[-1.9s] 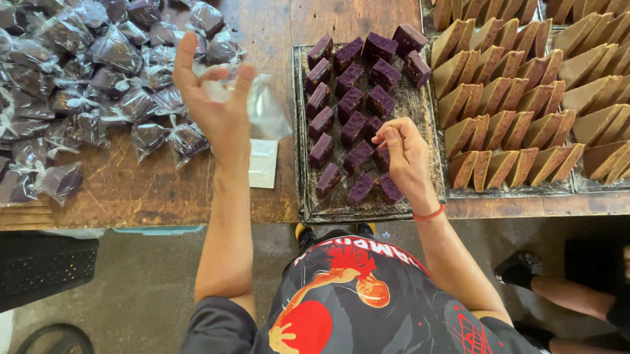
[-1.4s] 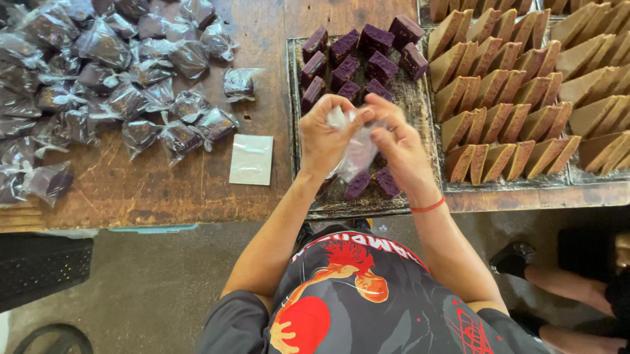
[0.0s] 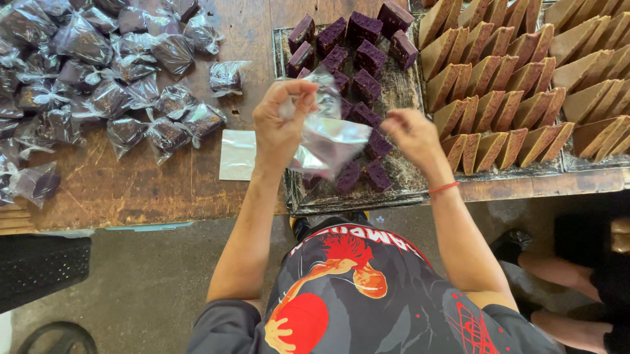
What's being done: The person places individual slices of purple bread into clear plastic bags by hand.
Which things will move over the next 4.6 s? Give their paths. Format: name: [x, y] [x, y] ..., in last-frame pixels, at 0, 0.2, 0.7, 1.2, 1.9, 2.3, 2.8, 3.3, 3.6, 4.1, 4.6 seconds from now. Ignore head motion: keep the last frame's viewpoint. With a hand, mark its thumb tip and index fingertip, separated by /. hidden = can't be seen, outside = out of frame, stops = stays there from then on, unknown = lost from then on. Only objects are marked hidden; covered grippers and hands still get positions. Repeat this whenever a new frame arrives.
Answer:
bunch of clear plastic bags: [330, 146] [286, 115] [334, 166] [332, 167] [339, 167] [333, 154] [313, 143] [324, 157] [332, 185] [344, 181] [246, 104]
purple bread slice: [379, 144] [374, 137] [366, 138] [376, 93] [356, 106] [343, 99] [350, 114] [340, 76] [364, 148] [354, 141] [223, 56]
clear plastic bag: [320, 93] [328, 122] [351, 120] [351, 117] [347, 123] [341, 94] [350, 104] [335, 78] [363, 143] [355, 136] [218, 56]
left hand: [315, 96]/[315, 88] [318, 123]/[332, 104] [354, 129]/[370, 108] [347, 125]/[356, 91] [349, 132]/[354, 88] [337, 113]/[332, 71] [336, 95]/[333, 85] [324, 83]/[332, 94] [353, 122]/[357, 127] [350, 115]/[357, 118] [222, 57]/[202, 47]
right hand: [385, 124]/[389, 113] [369, 150]/[375, 117] [369, 143]/[359, 129] [379, 108]/[395, 78] [349, 120]/[355, 102] [353, 98]/[356, 102] [375, 93]/[373, 91] [355, 119]/[350, 111] [361, 103]/[354, 101] [358, 123]/[355, 111] [361, 126]/[366, 100]

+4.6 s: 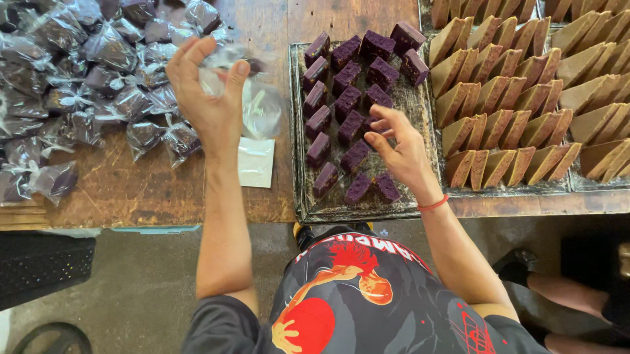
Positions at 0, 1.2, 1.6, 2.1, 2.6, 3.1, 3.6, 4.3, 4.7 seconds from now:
bunch of clear plastic bags: [260, 110] [340, 180] [359, 188] [366, 204] [360, 180] [358, 189] [337, 176] [366, 171] [334, 164]
purple bread slice: [239, 65] [196, 83] stops
purple bread slice: [387, 188] [387, 188] [387, 188] [387, 188] [387, 188] [387, 188] [398, 130] [377, 145] [364, 154]
clear plastic bag: [234, 65] [196, 83] stops
clear plastic bag: hidden [384, 144] [402, 148] [406, 146] [398, 143] [366, 148] [348, 124] [364, 125] [364, 143]
left hand: [239, 65]/[222, 56] [355, 126]/[343, 113] [363, 141]/[366, 146] [360, 137]/[385, 160] [366, 134]/[365, 138] [353, 140]/[354, 142] [341, 134]/[337, 105] [373, 158]/[385, 123] [354, 145]/[357, 110]
right hand: [369, 135]/[374, 110] [400, 130]/[402, 125] [417, 129]/[420, 124] [428, 136]/[429, 133] [417, 137]/[432, 115] [387, 147]/[384, 144] [407, 140]/[418, 120] [379, 128]/[381, 122] [384, 137]/[377, 140]

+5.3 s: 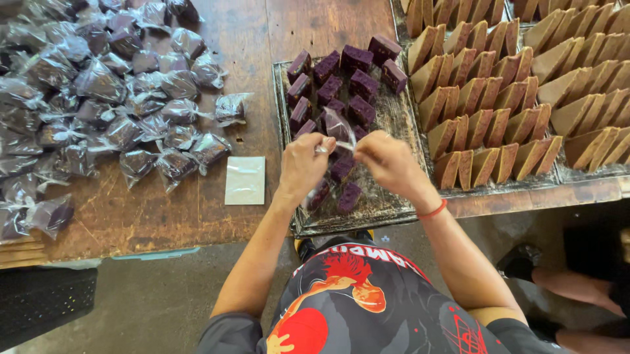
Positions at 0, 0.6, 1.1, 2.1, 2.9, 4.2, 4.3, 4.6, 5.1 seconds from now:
bunch of clear plastic bags: [313, 192] [298, 169] [333, 200] [346, 190] [344, 222] [296, 188] [321, 204] [333, 204] [311, 201]
purple bread slice: [338, 128] [350, 195] [346, 187] [140, 114] stops
purple bread slice: [348, 198] [348, 198] [348, 198] hidden hidden [362, 175] [362, 148] [353, 155] [355, 179]
clear plastic bag: [338, 131] [350, 190] [344, 184] [140, 114] stops
clear plastic bag: hidden hidden hidden hidden [353, 163] [304, 153] [335, 166] [338, 150] [358, 183]
left hand: [331, 140]/[324, 141] [342, 169]/[344, 161] [341, 170]/[338, 165] [348, 163]/[339, 160] [339, 180]/[340, 180] [297, 162]/[294, 138] [333, 170]/[332, 141] [345, 162]/[342, 127] [355, 187]/[365, 150]
right hand: [359, 157]/[361, 153] [352, 160]/[347, 158] [353, 175]/[347, 169] [357, 168]/[349, 167] [350, 185]/[356, 180] [372, 180]/[373, 158] [366, 170]/[376, 141] [361, 177]/[357, 150] [356, 168]/[363, 164]

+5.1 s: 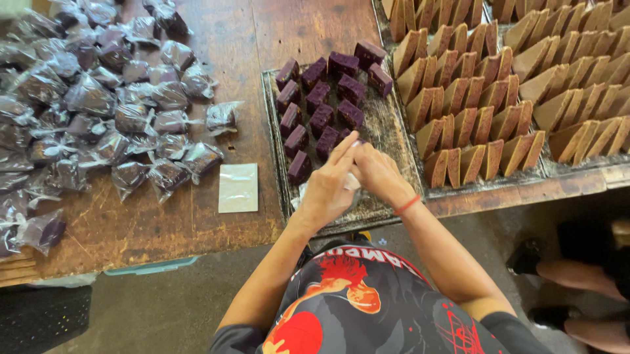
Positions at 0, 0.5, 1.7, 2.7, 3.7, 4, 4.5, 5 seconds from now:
bunch of clear plastic bags: [305, 197] [301, 195] [285, 164] [253, 146] [315, 186] [326, 191] [301, 185] [300, 192]
purple bread slice: [346, 170] [348, 190] [341, 195] [167, 97] stops
purple bread slice: [335, 166] [335, 166] [335, 166] [335, 166] [335, 166] [335, 166] [335, 166] [348, 143]
clear plastic bag: [350, 177] [347, 183] [341, 191] [167, 97] stops
clear plastic bag: hidden hidden hidden hidden [356, 130] [352, 142] [298, 140] [321, 167]
left hand: [348, 180]/[356, 143] [325, 165]/[325, 159] [336, 174]/[340, 162] [257, 144]/[230, 110] [311, 130]/[318, 127] [330, 148]/[330, 154] [280, 155]/[271, 145] [314, 172]/[304, 146]
right hand: [348, 163]/[355, 159] [362, 160]/[360, 166] [347, 163]/[344, 164] [340, 169]/[339, 154] [384, 133]/[376, 140] [369, 142]/[389, 126] [348, 165]/[327, 146] [359, 150]/[373, 125]

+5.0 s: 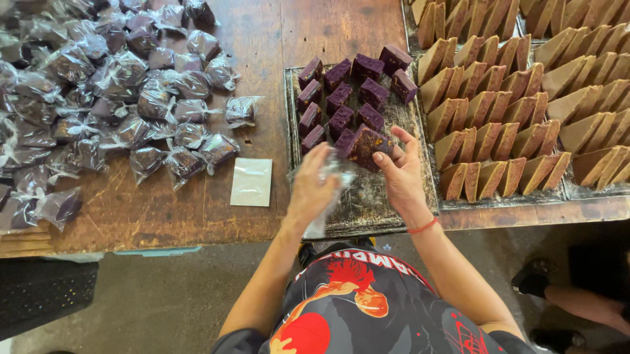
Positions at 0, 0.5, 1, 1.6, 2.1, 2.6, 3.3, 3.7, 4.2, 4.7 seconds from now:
bunch of clear plastic bags: [313, 192] [356, 205] [333, 204] [343, 200] [320, 196] [324, 210] [303, 159] [351, 207] [258, 125] [349, 172]
purple bread slice: [368, 148] [372, 167] [354, 161] [378, 135] [358, 189] [349, 148] [357, 187] [353, 174] [234, 76] [232, 85]
clear plastic bag: [337, 169] [355, 170] [347, 167] [375, 133] [357, 180] [348, 150] [357, 183] [352, 171] [232, 75] [232, 85]
left hand: [329, 173]/[321, 147] [354, 177]/[362, 144] [333, 173]/[336, 141] [346, 171]/[348, 163] [333, 162]/[335, 161] [330, 161]/[328, 168] [353, 160]/[355, 156] [345, 155]/[352, 154] [231, 105]/[203, 94] [356, 144]/[345, 121]
right hand: [378, 156]/[393, 132] [368, 184]/[369, 162] [366, 181]/[371, 176] [403, 172]/[401, 168] [383, 153]/[379, 156] [357, 182]/[355, 176] [359, 159]/[353, 158] [356, 161]/[356, 152] [377, 152]/[373, 154] [382, 139]/[375, 151]

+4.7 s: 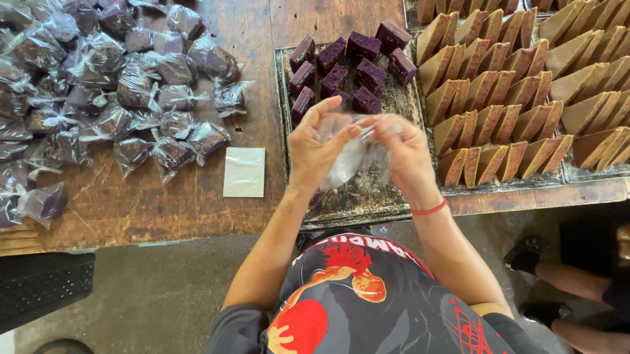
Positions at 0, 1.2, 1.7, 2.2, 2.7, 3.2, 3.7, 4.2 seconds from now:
bunch of clear plastic bags: [345, 157] [344, 171] [321, 168] [347, 171] [331, 174] [326, 172] [343, 182] [312, 145]
purple bread slice: hidden hidden [373, 119] [359, 126] [357, 154] [363, 146] [366, 106] [369, 178]
clear plastic bag: hidden [348, 130] [305, 129] [347, 131] [355, 148] [364, 140] [366, 108] [369, 175]
left hand: [351, 128]/[340, 103] [316, 131]/[324, 137] [314, 138]/[310, 115] [354, 134]/[353, 97] [331, 141]/[344, 111] [361, 127]/[358, 126] [348, 125]/[358, 129] [358, 150]/[358, 145]
right hand: [379, 122]/[372, 135] [379, 122]/[378, 116] [387, 118]/[392, 100] [366, 146]/[362, 123] [371, 140]/[367, 140] [389, 123]/[387, 127] [366, 153]/[363, 146] [370, 144]/[366, 144]

